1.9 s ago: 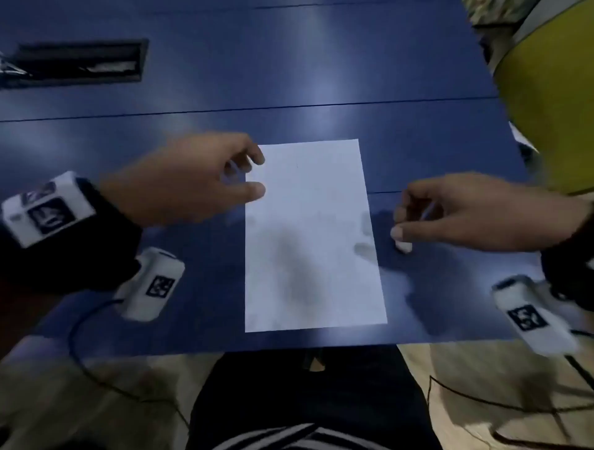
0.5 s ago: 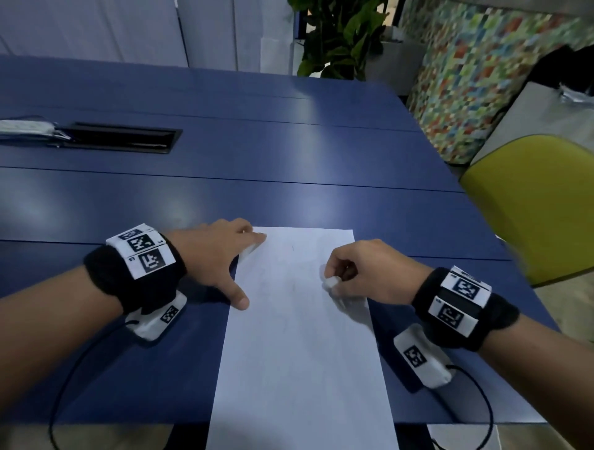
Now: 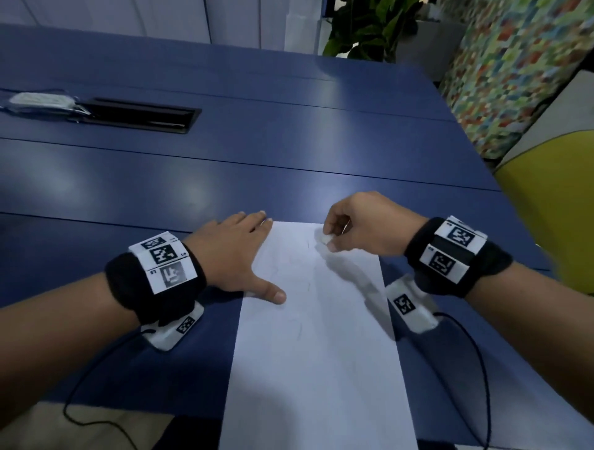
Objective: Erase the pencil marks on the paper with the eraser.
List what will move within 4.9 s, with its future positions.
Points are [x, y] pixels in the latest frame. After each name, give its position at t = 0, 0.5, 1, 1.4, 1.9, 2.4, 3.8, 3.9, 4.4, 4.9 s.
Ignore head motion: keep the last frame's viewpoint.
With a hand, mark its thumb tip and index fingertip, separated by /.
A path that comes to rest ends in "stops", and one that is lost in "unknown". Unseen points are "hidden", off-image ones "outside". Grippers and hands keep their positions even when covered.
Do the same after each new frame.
white sheet of paper: [317, 332] [367, 310] [366, 321] [369, 320] [369, 320] [369, 320] [369, 320] [369, 320] [373, 322] [369, 332]
small white eraser: [327, 239] [318, 241] [298, 282] [283, 301] [297, 281] [288, 303] [290, 303] [305, 277] [300, 303] [329, 333]
left hand: [287, 297]/[270, 215] [271, 310]/[234, 297] [262, 336]/[287, 252] [260, 342]/[287, 250] [262, 343]/[289, 250] [262, 344]/[289, 249] [261, 344]/[289, 251] [261, 344]/[288, 251] [263, 343]/[289, 251] [269, 357]/[291, 257]
right hand: [330, 245]/[329, 234] [326, 241]/[319, 238] [298, 282]/[295, 273] [290, 298]/[287, 300] [303, 279]/[307, 287] [291, 302]/[296, 310] [294, 299]/[293, 303] [313, 279]/[306, 282] [301, 298]/[303, 303] [332, 330]/[331, 328]

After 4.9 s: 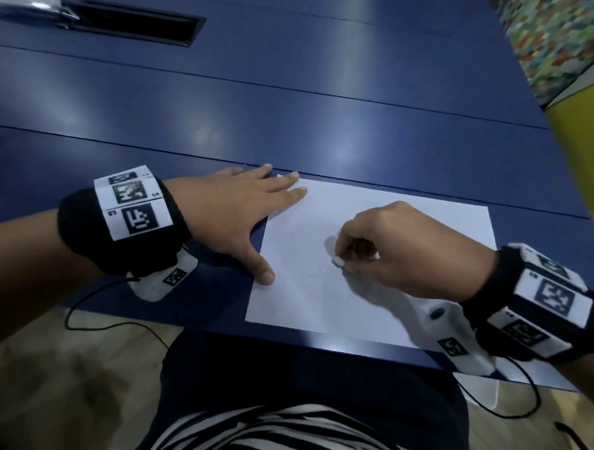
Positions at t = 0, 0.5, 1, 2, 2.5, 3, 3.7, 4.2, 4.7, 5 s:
white sheet of paper: [381, 264] [380, 260] [380, 260] [380, 260] [380, 260] [373, 271] [330, 266] [272, 259] [268, 249] [266, 250]
small white eraser: [338, 262] [307, 256] [316, 221] [319, 239] [297, 262] [388, 244] [350, 277] [383, 252] [373, 242] [369, 251]
left hand: [275, 280]/[302, 185] [274, 285]/[301, 184] [273, 286]/[301, 184] [271, 287]/[301, 185] [271, 287]/[302, 186] [266, 225]/[303, 177] [328, 262]/[290, 191] [274, 242]/[329, 193] [321, 301]/[342, 195] [319, 302]/[340, 194]
right hand: [342, 259]/[341, 258] [309, 255]/[303, 261] [318, 222]/[314, 226] [322, 240]/[319, 246] [302, 263]/[309, 268] [386, 252]/[384, 245] [348, 284]/[346, 277] [385, 250]/[387, 252] [376, 239]/[370, 238] [371, 247]/[369, 250]

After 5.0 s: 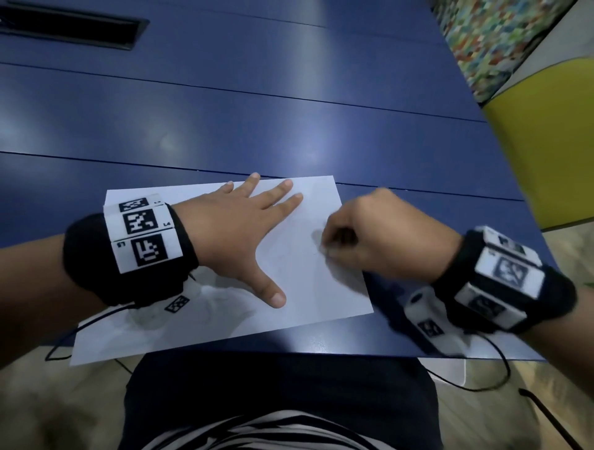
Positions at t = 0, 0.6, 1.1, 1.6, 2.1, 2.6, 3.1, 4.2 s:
white sheet of paper: [224, 257] [224, 257] [224, 257] [224, 257] [224, 257] [224, 257] [263, 272] [323, 280]
small white eraser: [328, 249] [317, 236] [321, 258] [329, 243] [321, 273] [328, 258] [351, 211] [286, 197]
left hand: [282, 304]/[297, 194] [280, 305]/[297, 193] [281, 305]/[297, 195] [280, 305]/[296, 194] [282, 307]/[298, 194] [282, 304]/[298, 192] [237, 252]/[267, 180] [259, 272]/[259, 178]
right hand: [330, 245]/[328, 248] [326, 229]/[324, 234] [325, 258]/[323, 261] [333, 245]/[334, 250] [326, 274]/[327, 280] [328, 257]/[333, 262] [357, 212]/[356, 217] [295, 191]/[280, 191]

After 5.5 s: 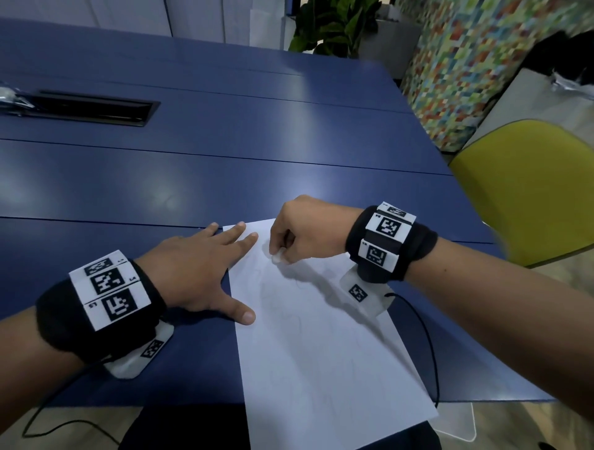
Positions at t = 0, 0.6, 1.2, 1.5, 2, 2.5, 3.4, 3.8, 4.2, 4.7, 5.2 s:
small white eraser: [278, 257] [273, 260] [275, 259] [278, 259] [281, 259] [298, 251] [277, 256] [302, 244] [293, 258] [293, 260] [298, 258]
left hand: [256, 322]/[256, 231] [256, 323]/[248, 230] [254, 323]/[256, 233] [254, 323]/[256, 233] [254, 323]/[250, 231] [255, 323]/[251, 230] [256, 323]/[250, 232] [254, 325]/[260, 236] [255, 325]/[266, 240] stops
right hand: [278, 256]/[274, 252] [275, 257]/[268, 253] [281, 256]/[272, 257] [285, 257]/[276, 258] [288, 254]/[281, 255] [305, 250]/[296, 251] [283, 254]/[275, 252] [306, 243]/[297, 241] [301, 254]/[291, 253] [301, 259]/[292, 260] [307, 256]/[298, 258]

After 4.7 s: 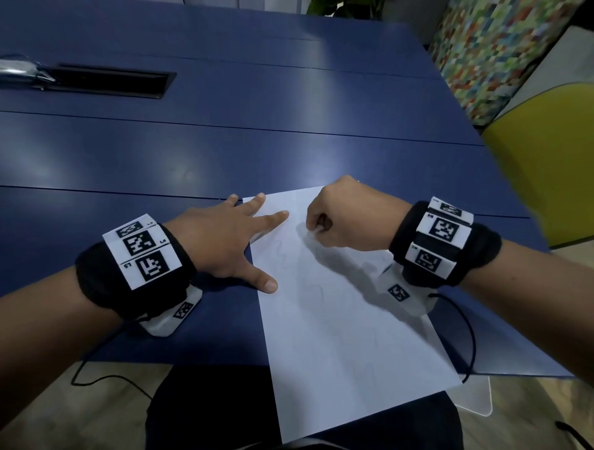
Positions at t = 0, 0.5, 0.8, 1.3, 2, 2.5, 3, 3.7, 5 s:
white sheet of paper: [337, 297] [337, 297] [337, 297] [356, 300] [354, 303] [354, 303] [352, 300] [367, 293] [365, 293]
small white eraser: [314, 231] [319, 230] [323, 233] [322, 237] [325, 241] [326, 236] [325, 253] [325, 265] [315, 269]
left hand: [277, 293]/[287, 211] [277, 294]/[286, 211] [278, 293]/[287, 209] [294, 291]/[264, 255] [289, 296]/[298, 207] [290, 297]/[299, 209] [298, 299]/[293, 211] [287, 313]/[299, 217] [287, 314]/[299, 220]
right hand: [322, 230]/[312, 231] [328, 227]/[319, 229] [331, 232]/[323, 234] [331, 232]/[318, 234] [335, 237]/[330, 246] [334, 236]/[330, 243] [334, 254]/[328, 257] [338, 264]/[333, 271] [326, 269]/[323, 276]

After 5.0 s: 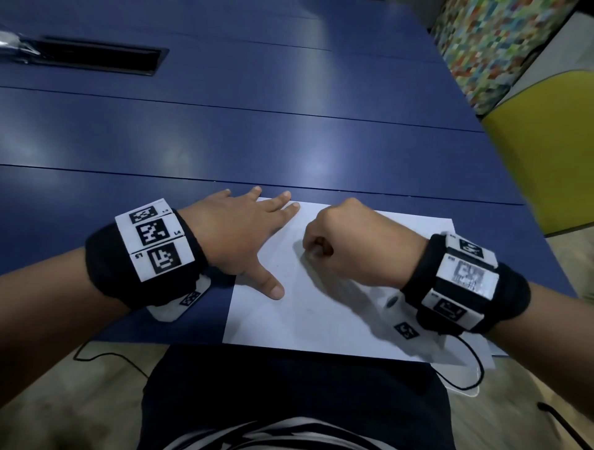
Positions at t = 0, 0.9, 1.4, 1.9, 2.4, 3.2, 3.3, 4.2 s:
white sheet of paper: [360, 276] [360, 276] [339, 280] [315, 281] [277, 261] [271, 257] stops
small white eraser: [311, 252] [328, 243] [389, 247] [373, 274] [375, 233] [348, 246] [338, 263] [341, 261]
left hand: [283, 297]/[295, 203] [284, 296]/[294, 202] [265, 252]/[292, 180] [312, 275]/[263, 260] [286, 279]/[312, 196] [291, 309]/[321, 212] stops
right hand: [323, 252]/[319, 259] [338, 242]/[333, 248] [392, 251]/[387, 250] [378, 275]/[377, 278] [381, 234]/[371, 235] [351, 246]/[346, 251] [343, 261]/[344, 267] [345, 262]/[341, 266]

